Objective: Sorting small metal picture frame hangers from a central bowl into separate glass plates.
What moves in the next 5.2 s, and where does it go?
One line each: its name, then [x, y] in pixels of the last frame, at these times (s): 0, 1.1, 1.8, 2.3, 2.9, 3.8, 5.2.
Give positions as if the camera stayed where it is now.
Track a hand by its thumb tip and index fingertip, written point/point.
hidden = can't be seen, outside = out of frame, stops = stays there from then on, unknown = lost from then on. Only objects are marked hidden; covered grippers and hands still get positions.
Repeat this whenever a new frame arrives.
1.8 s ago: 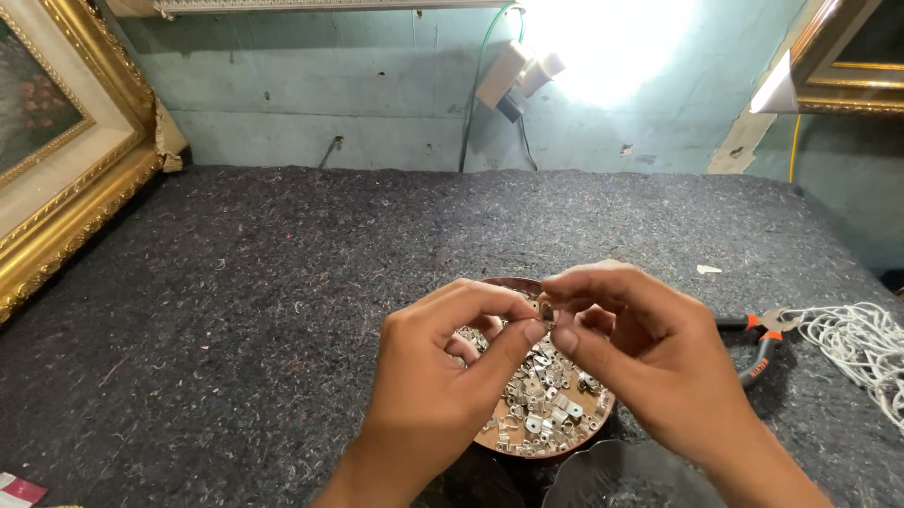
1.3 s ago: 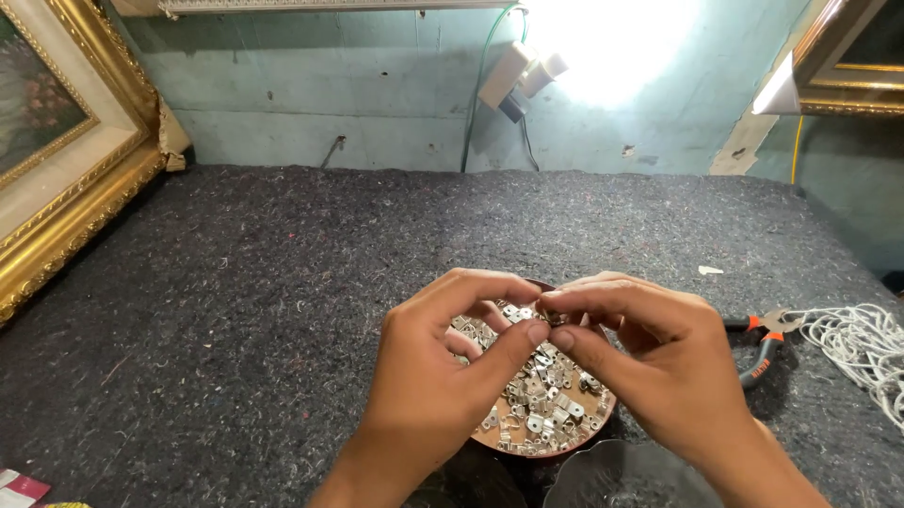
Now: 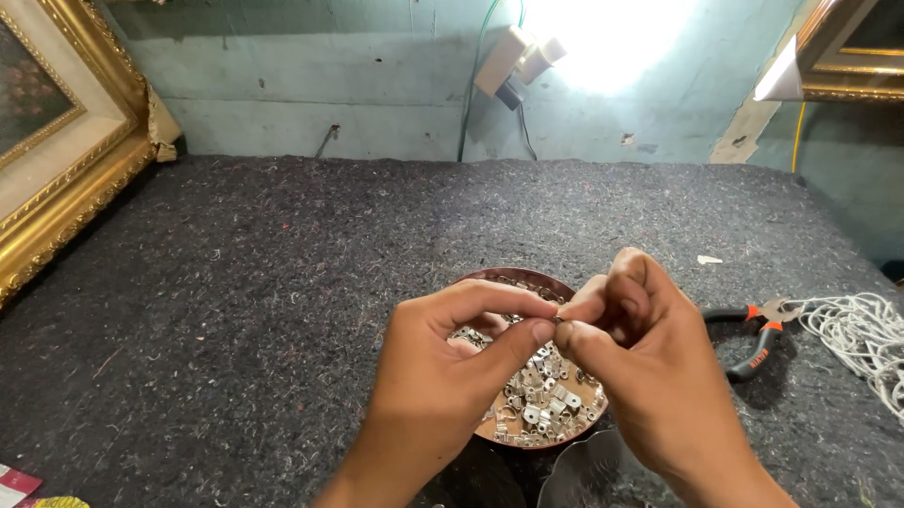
small silver D-ring picture hanger: [557, 320] [568, 305] [683, 478] hidden hidden hidden hidden
left hand: [553, 323]/[562, 313] [541, 309]/[551, 316] [529, 323]/[534, 314] [527, 317]/[530, 309] [540, 328]/[536, 321] [540, 327]/[536, 312] [493, 306]/[498, 306]
right hand: [558, 331]/[629, 320] [577, 320]/[590, 327] [734, 465]/[690, 465] [678, 364]/[653, 359] [553, 387]/[545, 363] [563, 369]/[553, 351] [537, 387]/[514, 381]

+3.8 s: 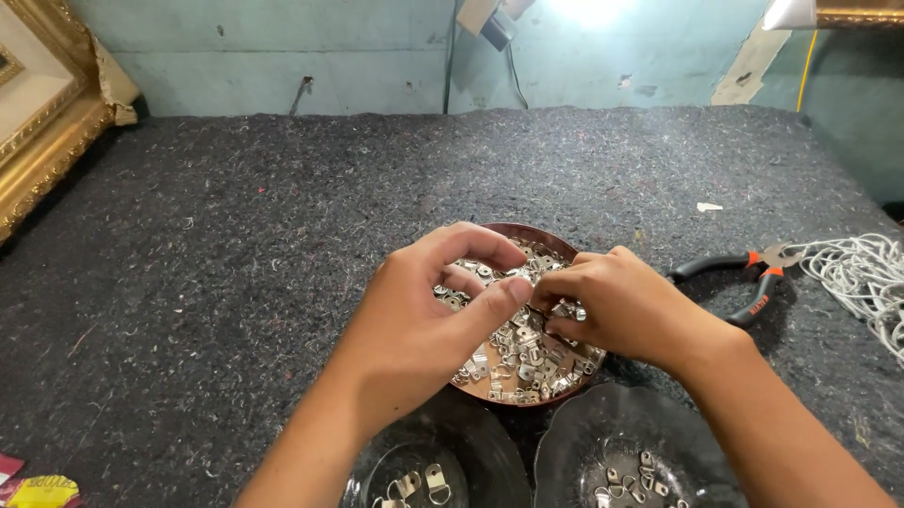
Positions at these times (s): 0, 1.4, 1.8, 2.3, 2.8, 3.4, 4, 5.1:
left hand: [529, 282]/[525, 267] [478, 263]/[484, 263] [488, 272]/[494, 282] [488, 276]/[493, 275] [494, 286]/[498, 282] [492, 284]/[497, 283] [493, 287]/[494, 285] [490, 258]/[498, 263]
right hand: [556, 326]/[546, 308] [529, 345]/[506, 341] [538, 341]/[500, 328] [525, 341]/[516, 356] [521, 343]/[516, 330] [514, 338]/[493, 317] [509, 343]/[506, 331] [558, 251]/[544, 239]

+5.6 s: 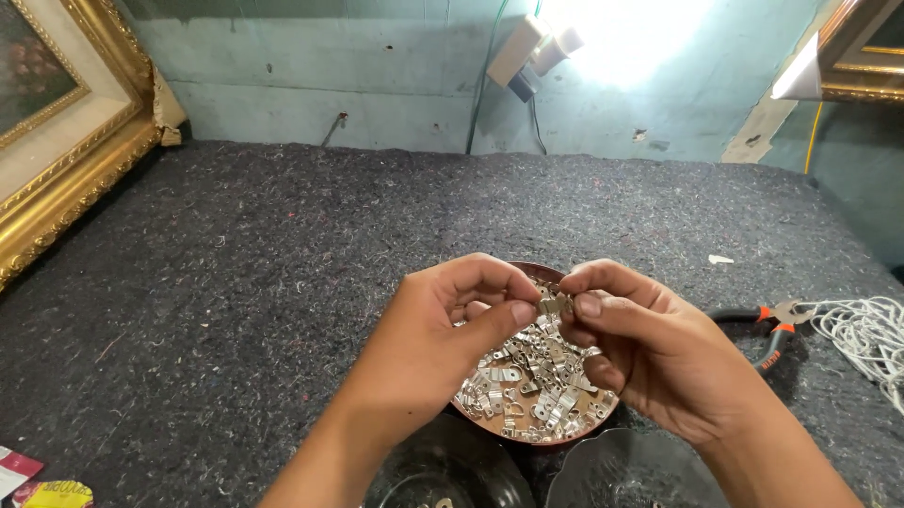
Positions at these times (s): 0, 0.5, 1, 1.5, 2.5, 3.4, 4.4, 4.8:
small silver D-ring picture hanger: [555, 303] [556, 306] [557, 326] [603, 356] [565, 363] [584, 367] stops
left hand: [534, 309]/[540, 306] [543, 317]/[540, 302] [546, 327]/[542, 315] [590, 370]/[556, 326] [546, 356]/[507, 300] [598, 418]/[551, 303] [571, 384]/[534, 288] [566, 387]/[528, 292]
right hand: [578, 306]/[571, 289] [565, 308]/[551, 284] [562, 327]/[554, 341] [605, 357]/[630, 388] [582, 357]/[557, 352] [600, 363]/[601, 372] [603, 362]/[608, 371] [590, 360]/[598, 370]

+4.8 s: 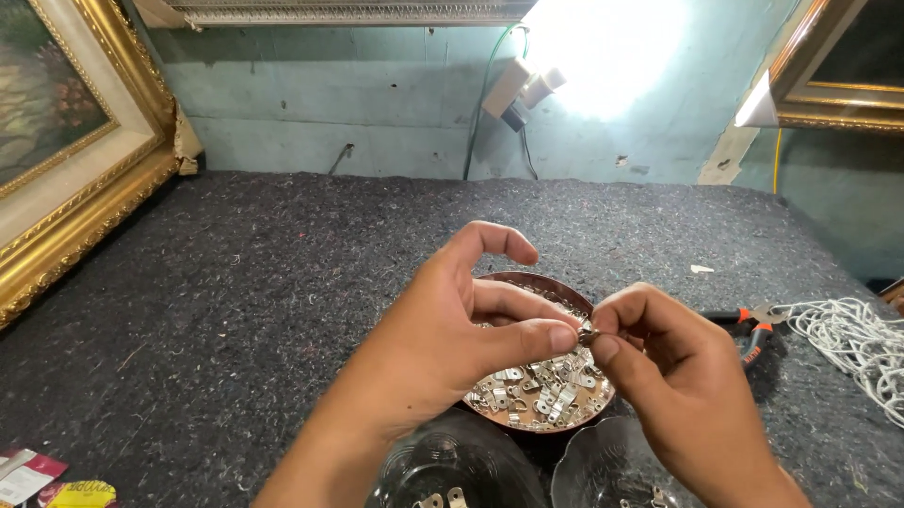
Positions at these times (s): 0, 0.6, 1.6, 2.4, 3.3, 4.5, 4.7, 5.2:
small silver D-ring picture hanger: [586, 333] [576, 335] [578, 340] [591, 315] [599, 311] [583, 336] [586, 339] [601, 308]
left hand: [574, 335]/[537, 269] [567, 325]/[541, 279] [574, 317]/[525, 277] [577, 304]/[514, 265] [588, 319]/[533, 256] [577, 317]/[535, 278] [586, 319]/[542, 290] [585, 305]/[514, 288]
right hand: [592, 334]/[599, 345] [581, 348]/[579, 320] [580, 357]/[594, 346] [596, 333]/[609, 324] [591, 328]/[599, 327] [599, 338]/[598, 346] [600, 338]/[605, 341] [610, 323]/[612, 326]

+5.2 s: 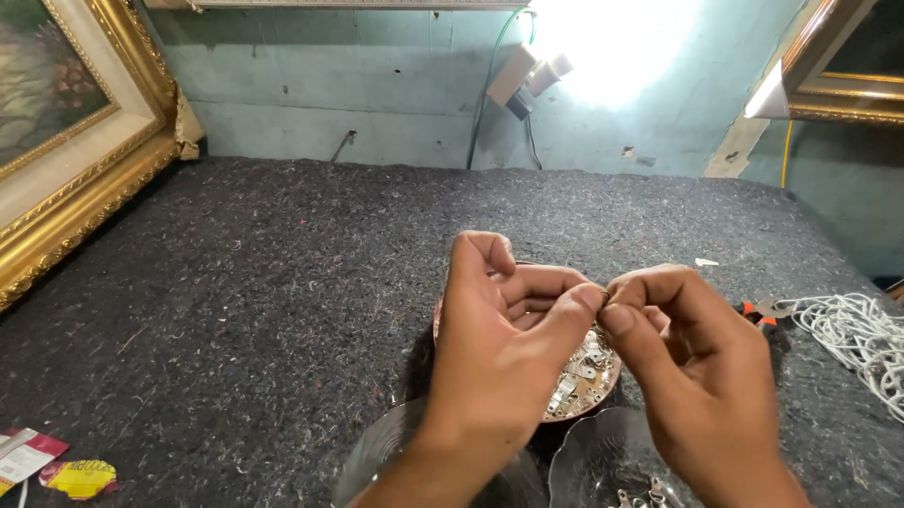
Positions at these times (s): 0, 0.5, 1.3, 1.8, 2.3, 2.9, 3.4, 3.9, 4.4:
small silver D-ring picture hanger: [605, 296] [594, 286] [607, 296] [606, 294] [597, 305] [592, 328] [598, 322] [612, 316] [603, 285]
left hand: [588, 293]/[516, 274] [585, 278]/[525, 238] [594, 319]/[570, 239] [596, 316]/[565, 242] [588, 299]/[553, 251] [594, 311]/[571, 264] [596, 291]/[566, 266] [609, 303]/[612, 306] [594, 293]/[599, 281]
right hand: [613, 311]/[615, 315] [606, 300]/[596, 286] [616, 306]/[617, 295] [615, 304]/[617, 296] [606, 315]/[608, 292] [599, 337]/[607, 324] [603, 333]/[615, 331] [617, 320]/[628, 332] [609, 300]/[609, 259]

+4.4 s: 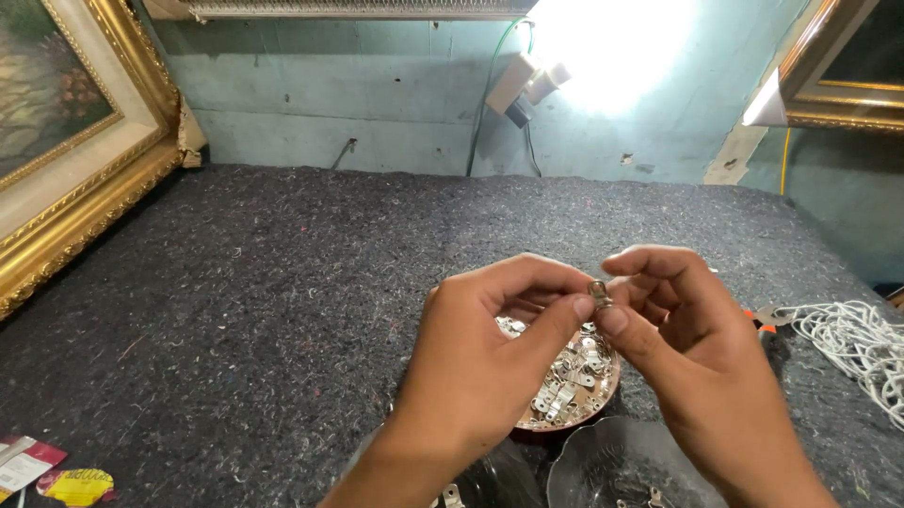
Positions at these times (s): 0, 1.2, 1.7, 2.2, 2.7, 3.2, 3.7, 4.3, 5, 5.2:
small silver D-ring picture hanger: [599, 295] [597, 304] [597, 308] [603, 306] [601, 301] [590, 298] [582, 306] [665, 404] hidden hidden
left hand: [589, 303]/[595, 292] [590, 306]/[599, 308] [593, 310]/[591, 318] [595, 313]/[594, 316] [589, 303]/[590, 312] [577, 296]/[585, 302] [559, 295]/[590, 309] [576, 307]/[581, 310] [598, 322]/[597, 324] [550, 345]/[553, 345]
right hand: [606, 310]/[606, 269] [602, 320]/[605, 310] [600, 328]/[605, 313] [608, 319]/[607, 318] [608, 317]/[600, 312] [596, 305]/[585, 322] [591, 311]/[582, 325] [682, 419]/[678, 426] [703, 426]/[705, 433] [654, 419]/[654, 438]

